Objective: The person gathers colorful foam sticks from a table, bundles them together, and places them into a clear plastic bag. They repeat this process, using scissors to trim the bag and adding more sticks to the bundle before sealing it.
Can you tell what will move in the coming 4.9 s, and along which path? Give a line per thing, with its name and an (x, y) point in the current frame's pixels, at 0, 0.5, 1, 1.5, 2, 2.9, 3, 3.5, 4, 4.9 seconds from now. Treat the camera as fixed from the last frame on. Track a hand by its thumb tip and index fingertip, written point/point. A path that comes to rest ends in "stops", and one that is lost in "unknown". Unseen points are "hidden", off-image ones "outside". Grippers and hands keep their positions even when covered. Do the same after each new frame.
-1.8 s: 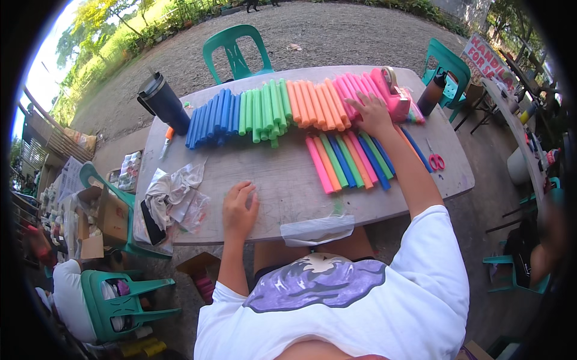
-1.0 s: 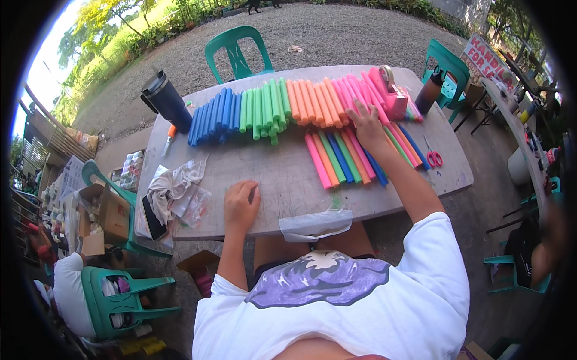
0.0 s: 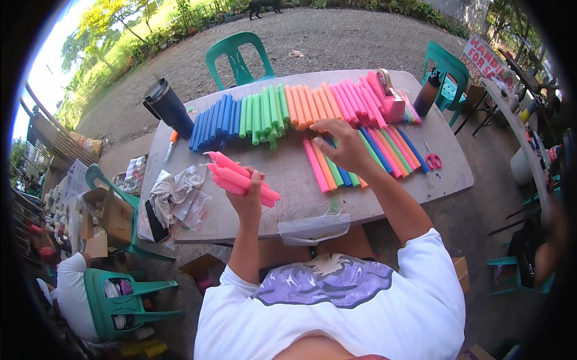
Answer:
bundle of colored candles: (242, 180) (253, 195) (251, 194) (275, 181) (286, 179) (287, 182) (288, 182) (285, 185) stops
handful of orange candles: (326, 106) (324, 111) (321, 110) (279, 185) hidden hidden hidden hidden hidden hidden
left hand: (257, 174)/(239, 163) (270, 193)/(262, 187) (268, 192)/(261, 185) (302, 193)/(284, 171) (308, 189)/(281, 161) (306, 202)/(286, 169) (305, 203)/(287, 170) (301, 204)/(289, 175) (298, 203)/(289, 175) (293, 200)/(278, 181)
right hand: (317, 144)/(314, 128) (323, 133)/(331, 113) (323, 143)/(337, 101) (286, 206)/(286, 171) (286, 206)/(289, 163) (283, 210)/(292, 168) (283, 210)/(292, 169) (281, 210)/(289, 172) (284, 206)/(288, 172) (289, 205)/(286, 176)

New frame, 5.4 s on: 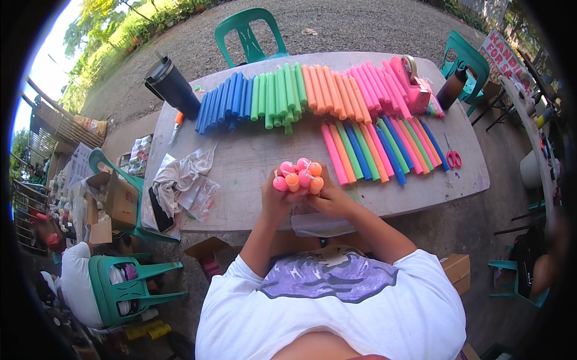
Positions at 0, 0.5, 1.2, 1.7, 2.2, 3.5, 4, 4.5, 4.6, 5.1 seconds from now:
bundle of colored candles: (298, 176) (281, 179) (282, 177) (279, 175) (320, 101) (243, 183) (266, 169) (284, 162) (286, 156) (300, 168)
handful of green candles: hidden hidden hidden hidden hidden (285, 91) (290, 101) (287, 162) (289, 153) (306, 166)
left hand: (307, 188)/(291, 169) (295, 182)/(291, 169) (298, 180)/(289, 166) (292, 178)/(286, 165) (332, 83)/(320, 79) (249, 177)/(243, 172) (266, 154)/(267, 152) (296, 159)/(297, 143) (311, 163)/(292, 137) (315, 188)/(292, 163)
right hand: (305, 195)/(303, 164) (325, 134)/(330, 117) (389, 74)/(396, 70) (335, 82)/(350, 76) (360, 156)/(367, 138) (289, 120)/(278, 104) (295, 135)/(281, 126) (302, 198)/(319, 143) (292, 189)/(310, 131) (284, 195)/(292, 156)

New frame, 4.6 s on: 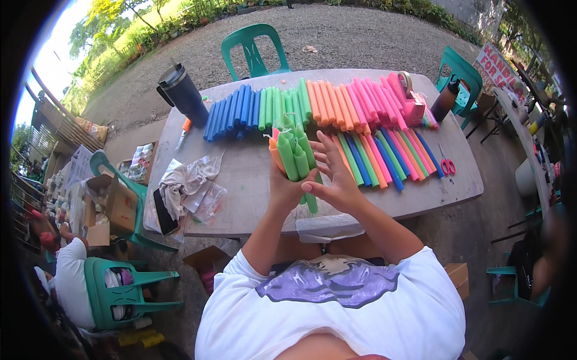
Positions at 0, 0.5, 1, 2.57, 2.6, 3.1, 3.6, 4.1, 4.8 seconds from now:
bundle of colored candles: (292, 162) (304, 174) (312, 177) (262, 186) (260, 185) (261, 181) (247, 180) (250, 178) (311, 178)
handful of green candles: (296, 159) (311, 172) (317, 175) (296, 93) (295, 92) hidden hidden hidden hidden
handful of blue candles: hidden hidden hidden hidden hidden hidden (242, 109) (257, 176) (318, 170)
left hand: (316, 169)/(298, 146) (318, 194)/(297, 170) (323, 201)/(313, 171) (283, 187)/(277, 187) (281, 188)/(275, 187) (279, 185)/(273, 183) (266, 179)/(261, 179) (248, 166)/(260, 159) (323, 192)/(309, 164)
right hand: (299, 191)/(315, 139) (290, 200)/(297, 164) (298, 203)/(308, 162) (288, 104)/(298, 95) (285, 101)/(297, 92) (262, 95)/(275, 74) (236, 132)/(230, 125) (270, 204)/(259, 190) (294, 198)/(303, 162)

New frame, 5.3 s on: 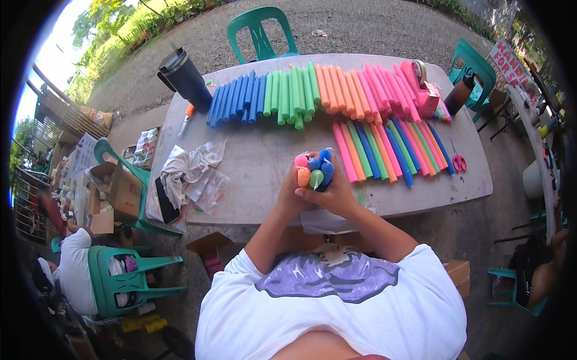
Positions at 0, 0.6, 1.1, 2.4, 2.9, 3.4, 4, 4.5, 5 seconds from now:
bundle of colored candles: (314, 170) (309, 171) (291, 173) (297, 172) (327, 155) (324, 152) stops
handful of blue candles: (323, 164) (319, 166) (307, 170) (246, 98) stops
left hand: (322, 182)/(314, 160) (320, 186)/(313, 165) (312, 188)/(302, 171) (310, 180)/(297, 169) (316, 164)/(314, 145) (223, 194)/(213, 184) (206, 188)/(204, 185) (223, 174)/(222, 169) (220, 180)/(219, 176)
right hand: (297, 195)/(309, 156) (295, 195)/(306, 159) (299, 192)/(300, 169) (305, 157)/(307, 137) (317, 166)/(337, 143) (310, 188)/(310, 164) (309, 184)/(312, 164) stops

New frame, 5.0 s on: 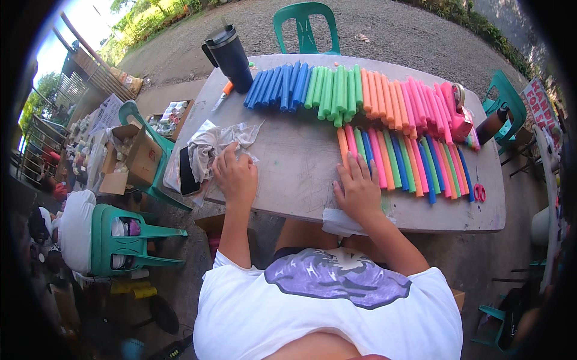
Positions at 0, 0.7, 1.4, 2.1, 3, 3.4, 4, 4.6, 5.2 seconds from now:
crumpled white rag: (214, 144) (214, 144) (214, 144) (216, 143) (317, 197) (298, 176) (231, 121) (235, 125) (235, 125)
clear plastic bag: hidden hidden hidden hidden (213, 156) (213, 156) (210, 149) (246, 182) (352, 250)
left hand: (247, 162)/(247, 159) (229, 164)/(227, 156) (235, 164)/(230, 156) (239, 162)/(237, 156) (335, 189)/(348, 193) (291, 172)/(303, 156) (238, 161)/(234, 159) (258, 181)/(256, 174) (339, 234)/(343, 210)
right hand: (338, 183)/(342, 165) (336, 183)/(340, 166) (336, 184)/(340, 167) (336, 184)/(340, 166) (348, 156)/(336, 170) (303, 180)/(302, 158) (222, 102)/(225, 97) (279, 199)/(268, 169) (339, 223)/(342, 221)

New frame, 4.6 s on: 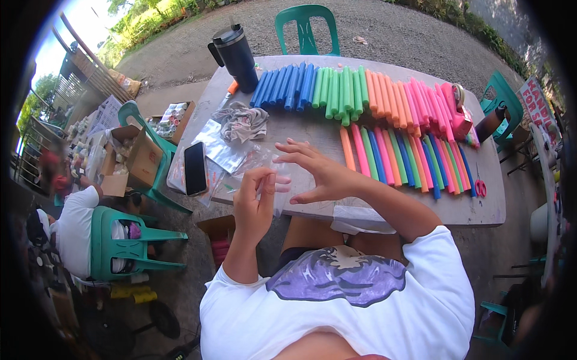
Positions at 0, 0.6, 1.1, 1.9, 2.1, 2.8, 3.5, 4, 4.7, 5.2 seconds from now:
clear plastic bag: (266, 175) (371, 241) (360, 228) (353, 231) (344, 223) (337, 226) (348, 207) (350, 208) (358, 199) (363, 206)
pink candle: (360, 151) (360, 151) (360, 151) (360, 151) (361, 157) (383, 160) (342, 206) (339, 205) (350, 196) (351, 202)
orange candle: (348, 151) (348, 151) (348, 151) (348, 151) (348, 151) (348, 151) (351, 148) (378, 184) (343, 198) hidden
green candle: (370, 155) (370, 155) (370, 155) (370, 155) (370, 155) (370, 155) (370, 155) (370, 155) (371, 169) (373, 187)
left hand: (272, 177)/(270, 170) (352, 230)/(356, 205) (344, 227)/(335, 219) (345, 223)/(336, 219) (339, 213)/(329, 209) (340, 212)/(333, 206) (331, 221)/(326, 217) (336, 216)/(330, 210) (341, 217)/(334, 207) (342, 220)/(344, 213)
right hand: (292, 195)/(280, 166) (351, 219)/(353, 217) (358, 222)/(358, 217) (363, 195)/(364, 179) (355, 197)/(360, 178) (402, 167)/(404, 156) (352, 180)/(356, 168) (424, 163)/(417, 158) (381, 189)/(390, 182) (411, 170)/(404, 168)

